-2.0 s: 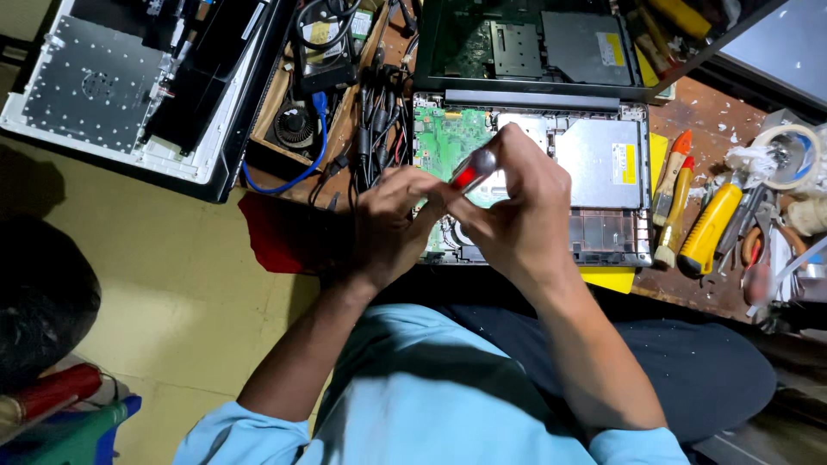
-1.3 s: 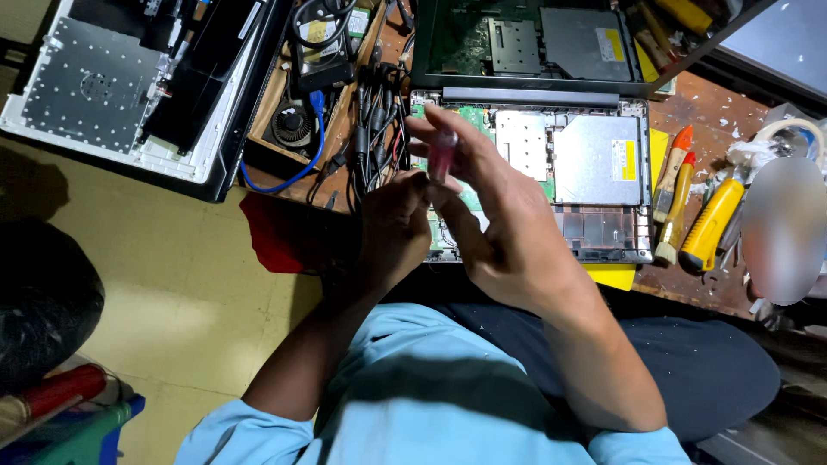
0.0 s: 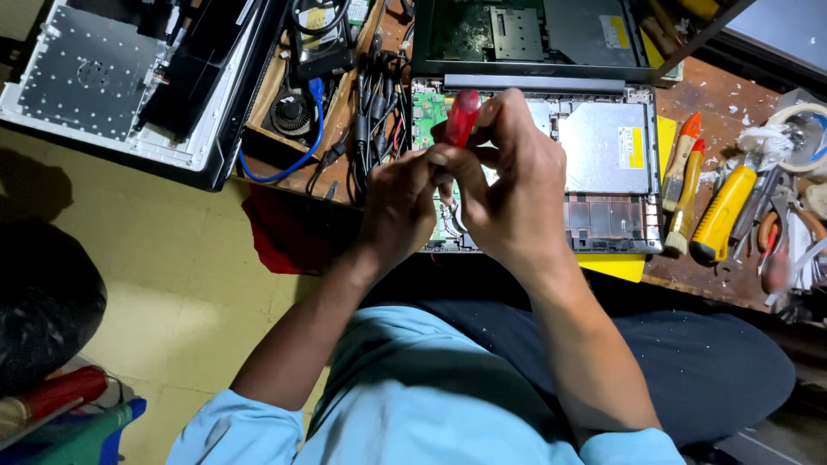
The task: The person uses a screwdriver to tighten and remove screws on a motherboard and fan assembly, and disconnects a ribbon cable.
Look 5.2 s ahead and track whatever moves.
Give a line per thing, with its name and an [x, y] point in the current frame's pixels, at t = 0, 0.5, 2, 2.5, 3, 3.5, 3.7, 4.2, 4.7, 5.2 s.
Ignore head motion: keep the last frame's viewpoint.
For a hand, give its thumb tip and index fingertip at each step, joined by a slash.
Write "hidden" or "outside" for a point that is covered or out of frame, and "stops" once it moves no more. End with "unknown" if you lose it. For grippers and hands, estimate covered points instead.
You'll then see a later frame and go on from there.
red-handled screwdriver: [456, 136] [540, 130] [606, 161] stops
white ribbon cable with blue tab: hidden [426, 180] hidden hidden [414, 191] [415, 202] [420, 202] [429, 202] stops
left hand: [427, 167]/[451, 157] [433, 173]/[449, 170] [451, 205]/[467, 212] [450, 202]/[466, 212] [406, 191]/[406, 190] [417, 208]/[408, 197] [423, 209]/[414, 200] [424, 204]/[428, 197] [421, 205]/[431, 198] [417, 213]/[427, 199]
right hand: [436, 139]/[470, 140] [502, 146]/[465, 159] [479, 216]/[471, 204] [473, 211]/[474, 189] [467, 188]/[469, 180] [437, 181]/[442, 186] [441, 208]/[440, 197] [440, 210]/[437, 207] [438, 212]/[437, 204] [439, 205]/[436, 203]

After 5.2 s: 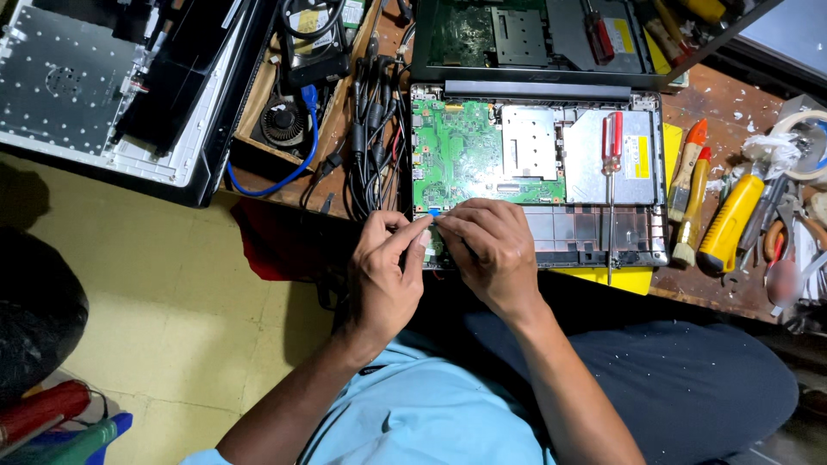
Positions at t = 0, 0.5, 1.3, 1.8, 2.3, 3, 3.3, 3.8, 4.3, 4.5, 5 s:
left hand: [419, 233]/[430, 219] [420, 237]/[432, 218] [421, 236]/[431, 216] [421, 234]/[427, 215] [428, 211]/[430, 214] [432, 215]/[430, 219] [431, 211]/[431, 214] [432, 213]/[433, 215] [436, 216]/[430, 221] [435, 216]/[429, 221] [427, 215]/[432, 220]
right hand: [443, 224]/[439, 223] [444, 222]/[437, 223] [442, 221]/[438, 222] [442, 221]/[445, 221] [442, 219]/[446, 215] [446, 224]/[446, 220] [441, 232]/[442, 226] [452, 223]/[449, 218] [453, 221]/[453, 219] stops

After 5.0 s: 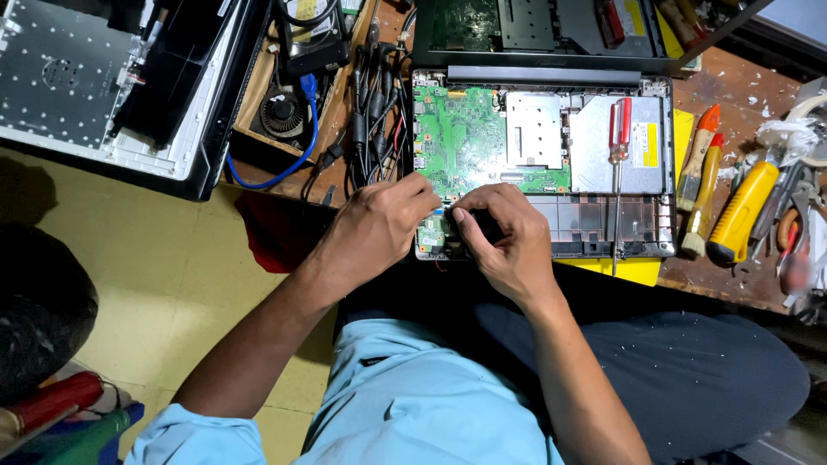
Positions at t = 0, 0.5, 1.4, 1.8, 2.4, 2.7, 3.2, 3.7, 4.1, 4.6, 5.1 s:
left hand: [428, 205]/[433, 210] [409, 199]/[433, 205] [420, 213]/[433, 209] [414, 213]/[437, 209] [418, 213]/[437, 210] [408, 211]/[443, 192] [421, 228]/[441, 210] [443, 207]/[452, 197] [452, 206]/[458, 198] [453, 216]/[463, 205] [461, 202]/[460, 203]
right hand: [456, 210]/[457, 209] [453, 213]/[451, 208] [450, 213]/[445, 208] [449, 213]/[446, 207] [440, 209]/[456, 214] [441, 206]/[453, 218] [556, 173]/[531, 184] [457, 211]/[470, 211] [468, 206]/[476, 213] [470, 205]/[474, 211] [474, 210]/[469, 205]

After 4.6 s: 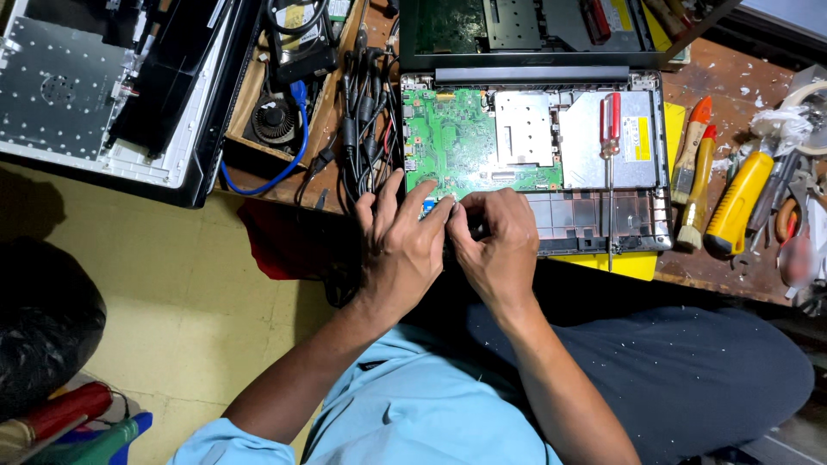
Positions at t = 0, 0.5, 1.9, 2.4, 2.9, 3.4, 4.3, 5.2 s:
left hand: [440, 216]/[450, 204] [449, 201]/[448, 202] [451, 199]/[454, 196] [450, 198]/[453, 195] [435, 206]/[439, 193] [431, 220]/[438, 204] [430, 207]/[439, 191] [437, 214]/[436, 198]
right hand: [458, 204]/[462, 210] [462, 209]/[456, 204] [464, 212]/[457, 205] [477, 207]/[466, 201] [477, 207]/[467, 202] [459, 218]/[449, 208] stops

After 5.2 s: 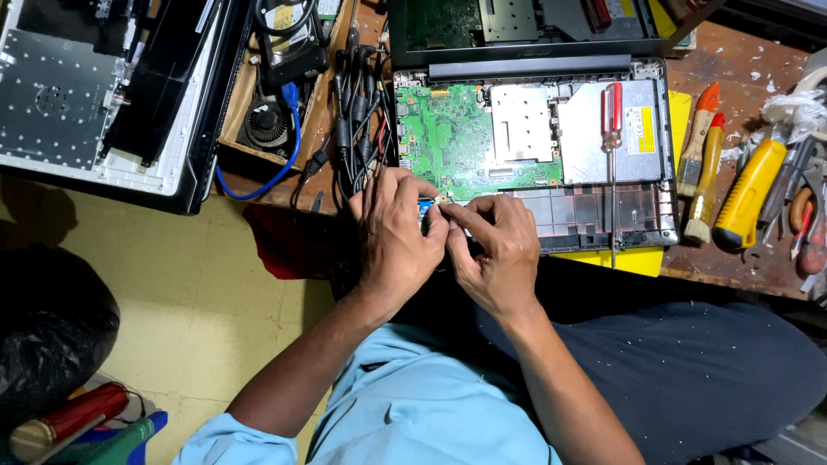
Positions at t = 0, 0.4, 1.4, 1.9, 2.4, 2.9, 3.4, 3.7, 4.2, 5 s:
red-handled screwdriver: [611, 149] [611, 149] [611, 149] [611, 149] [611, 149] [611, 149] [613, 144] [758, 93] [619, 156] [600, 163]
left hand: [432, 214]/[431, 198] [434, 215]/[432, 198] [433, 210]/[433, 198] [432, 210]/[433, 196] [431, 208]/[433, 196] [429, 208]/[435, 197] [440, 181]/[441, 175] [465, 167]/[470, 171] [468, 173]/[480, 167] [479, 174]/[494, 167]
right hand: [456, 222]/[443, 208] [456, 223]/[441, 211] [445, 207]/[445, 202] [444, 201]/[444, 200] [447, 198]/[444, 199] [528, 175]/[522, 172] [615, 183]/[613, 196] [685, 144]/[668, 142] [549, 172]/[548, 171] [542, 167]/[538, 176]

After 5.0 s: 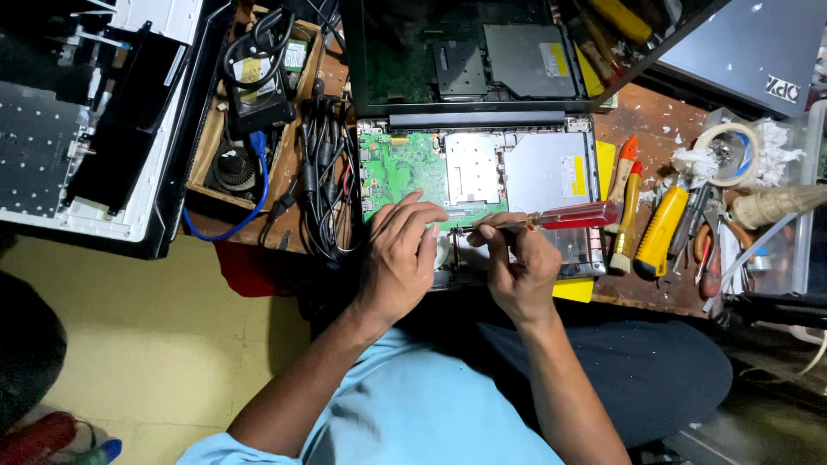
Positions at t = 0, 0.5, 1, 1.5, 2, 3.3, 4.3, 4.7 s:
red-handled screwdriver: [532, 222] [498, 216] [490, 228] [493, 223] [497, 236] [499, 214] [403, 148] [390, 146]
left hand: [433, 226]/[446, 220] [461, 229]/[457, 231] [460, 235]/[470, 246] [482, 231]/[468, 237] [484, 236]/[468, 233] [436, 249]/[431, 222] [378, 218]/[349, 183] [382, 193]/[355, 165]
right hand: [486, 224]/[483, 231] [476, 215]/[474, 182] [529, 218]/[499, 254] [467, 227]/[476, 230] [462, 230]/[464, 240] [466, 224]/[460, 221] [377, 160]/[370, 165] [368, 165]/[373, 166]

